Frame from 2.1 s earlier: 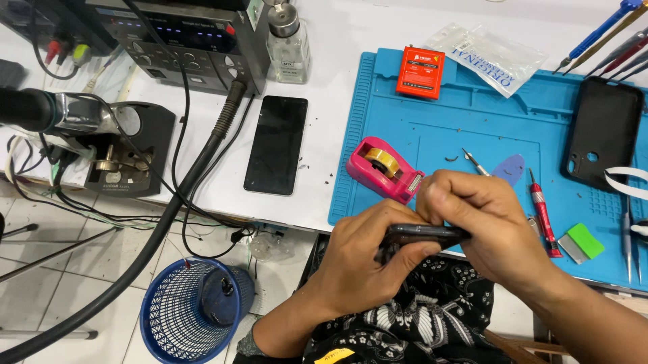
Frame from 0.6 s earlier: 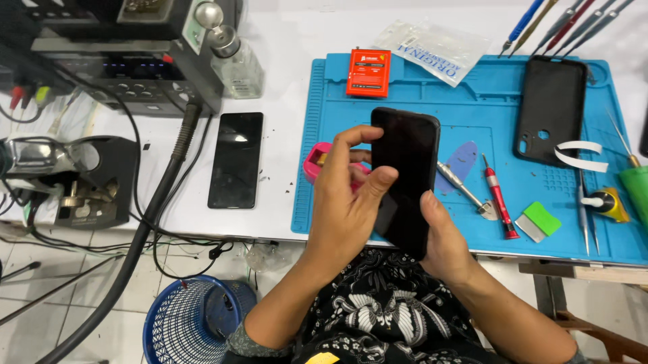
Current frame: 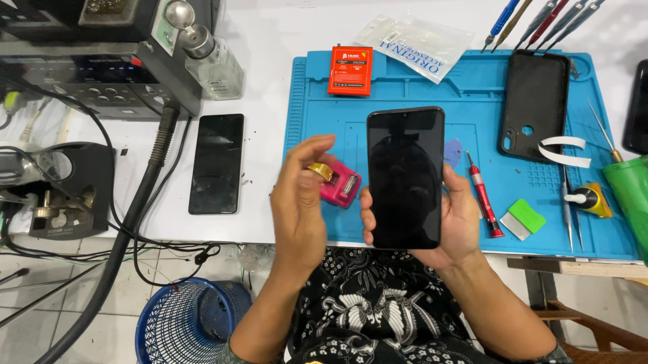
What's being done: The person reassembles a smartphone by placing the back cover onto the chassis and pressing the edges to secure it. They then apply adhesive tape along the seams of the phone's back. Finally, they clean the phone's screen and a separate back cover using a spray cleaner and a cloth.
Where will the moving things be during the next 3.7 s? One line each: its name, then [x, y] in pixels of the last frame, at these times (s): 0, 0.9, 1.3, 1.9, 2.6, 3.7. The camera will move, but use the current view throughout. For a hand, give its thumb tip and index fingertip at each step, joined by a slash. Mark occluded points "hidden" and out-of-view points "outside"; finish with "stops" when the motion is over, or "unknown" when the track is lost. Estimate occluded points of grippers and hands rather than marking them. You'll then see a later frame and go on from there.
pink tape dispenser: [332, 180] [332, 180] [332, 180] [332, 180] [321, 177] [274, 123]
left hand: [300, 175]/[329, 152] [299, 172]/[306, 167] [299, 174]/[306, 166] [299, 175]/[306, 166] [301, 175]/[295, 157] [292, 165]/[283, 90]
right hand: [446, 172]/[380, 169] [450, 176]/[376, 175] [448, 173]/[379, 172] [449, 173]/[378, 174] [461, 167]/[371, 176] [399, 178]/[375, 168]

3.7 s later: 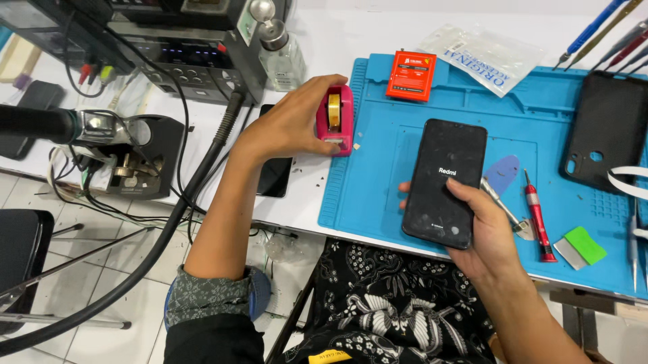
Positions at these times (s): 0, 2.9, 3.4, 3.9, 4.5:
black Redmi smartphone: [446, 183] [404, 181] stops
right hand: [450, 188]/[424, 175] outside outside outside outside

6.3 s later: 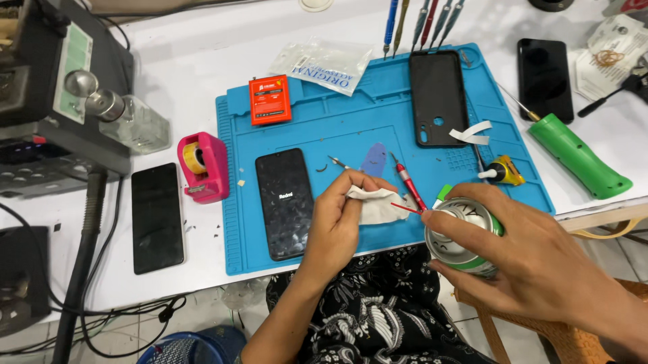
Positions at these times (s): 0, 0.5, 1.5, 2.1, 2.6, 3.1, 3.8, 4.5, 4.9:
white cleaning cloth: [379, 204] [372, 208] [382, 209] [370, 223] [351, 246] [311, 235] [273, 228] [278, 180] [279, 163]
green spray can: [463, 237] [466, 235] [477, 236] [541, 232] [416, 64] [416, 78] stops
left hand: [361, 206]/[376, 203] [376, 205]/[388, 198] [390, 215]/[391, 198] [378, 222]/[372, 193] [349, 251]/[356, 233] [318, 243]/[314, 233] [212, 214]/[213, 205] [211, 216]/[218, 210] [219, 216]/[213, 202]
right hand: [440, 273]/[429, 223] [441, 271]/[428, 224] [450, 272]/[440, 220] [507, 257]/[519, 173] [403, 47]/outside unknown

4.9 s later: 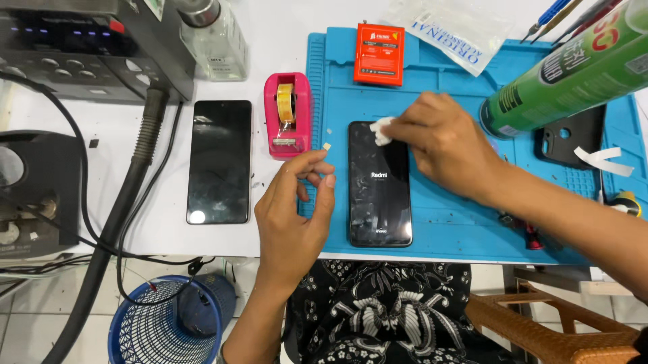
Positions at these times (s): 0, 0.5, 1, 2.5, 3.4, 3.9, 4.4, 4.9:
white cleaning cloth: [382, 130] [393, 133] [362, 119] [377, 134] [389, 129] [504, 185] [526, 200] [526, 200]
black phone case: [572, 139] [572, 139] [572, 139] [572, 139] [572, 139] [572, 139] [572, 139] [580, 119]
left hand: [328, 182]/[325, 162] [329, 179]/[327, 161] [328, 179]/[327, 161] [327, 179]/[327, 162] [329, 179]/[331, 164] [342, 192]/[340, 194] [415, 203]/[364, 155] [421, 213]/[374, 149]
right hand: [416, 141]/[385, 140] [415, 140]/[399, 146] [383, 131]/[371, 136] [397, 162]/[374, 152] [415, 143]/[394, 152] [523, 206]/[505, 193] [586, 157]/[600, 147] [614, 136]/[635, 107]

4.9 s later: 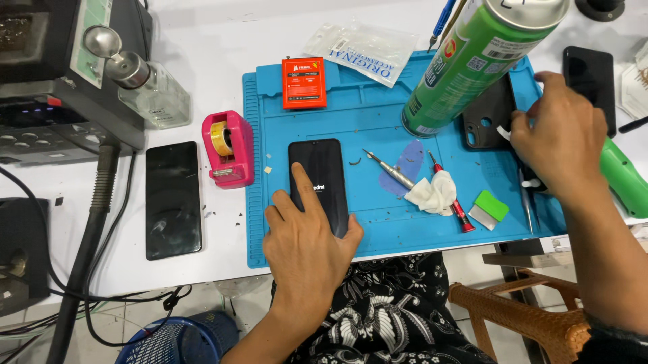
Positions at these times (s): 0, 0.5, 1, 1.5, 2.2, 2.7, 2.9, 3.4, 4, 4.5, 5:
white cleaning cloth: [432, 193] [432, 193] [432, 193] [447, 181] [469, 163] [536, 139] [535, 122] [430, 188] [371, 205] [370, 196] [370, 188]
black phone case: [490, 113] [554, 75] [525, 159] [443, 210] [363, 174] [390, 199] [395, 205] [412, 230] [413, 258] [403, 249] [381, 231]
left hand: [353, 220]/[295, 171] [368, 217]/[296, 170] [389, 237]/[377, 185] [417, 219]/[414, 224] [329, 195]/[312, 167] [359, 202]/[349, 173] [364, 204]/[356, 181] [378, 221]/[387, 189] [374, 231]/[392, 200] [368, 228]/[384, 207] [352, 226]/[363, 190]
right hand: [517, 124]/[529, 96] [621, 63]/[622, 63] [632, 128]/[621, 121] outside [483, 164]/[482, 157] [570, 132]/[568, 128] [572, 138]/[571, 115] [447, 192]/[453, 175] [386, 217]/[384, 202] [386, 215]/[376, 205] [387, 209]/[377, 194]

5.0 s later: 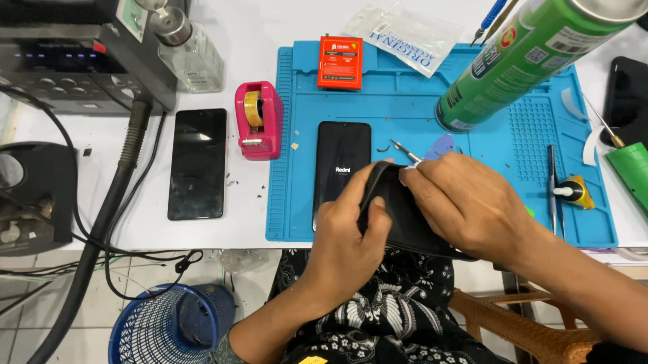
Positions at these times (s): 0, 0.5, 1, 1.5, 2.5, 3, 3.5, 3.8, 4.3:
white cleaning cloth: [407, 172] [397, 188] [444, 190] [396, 215] [361, 248] [372, 183] [379, 177] [402, 158] [388, 219]
black phone case: [410, 217] [414, 227] [389, 188] [343, 193] [375, 178] [397, 236] [395, 228] [392, 212] [388, 194]
left hand: [381, 209]/[396, 174] [383, 211]/[396, 178] [337, 187]/[357, 148] [275, 197]/[337, 114] [326, 167]/[395, 128] [365, 173]/[409, 136] [366, 174]/[401, 140] [361, 175]/[384, 130] [345, 166]/[377, 117]
right hand: [420, 195]/[411, 180] [423, 211]/[411, 190] [448, 191]/[448, 191] [413, 215]/[406, 216] [379, 244]/[368, 234] [382, 177]/[376, 179] [387, 161]/[387, 174] [411, 148]/[419, 165] [403, 217]/[390, 212]

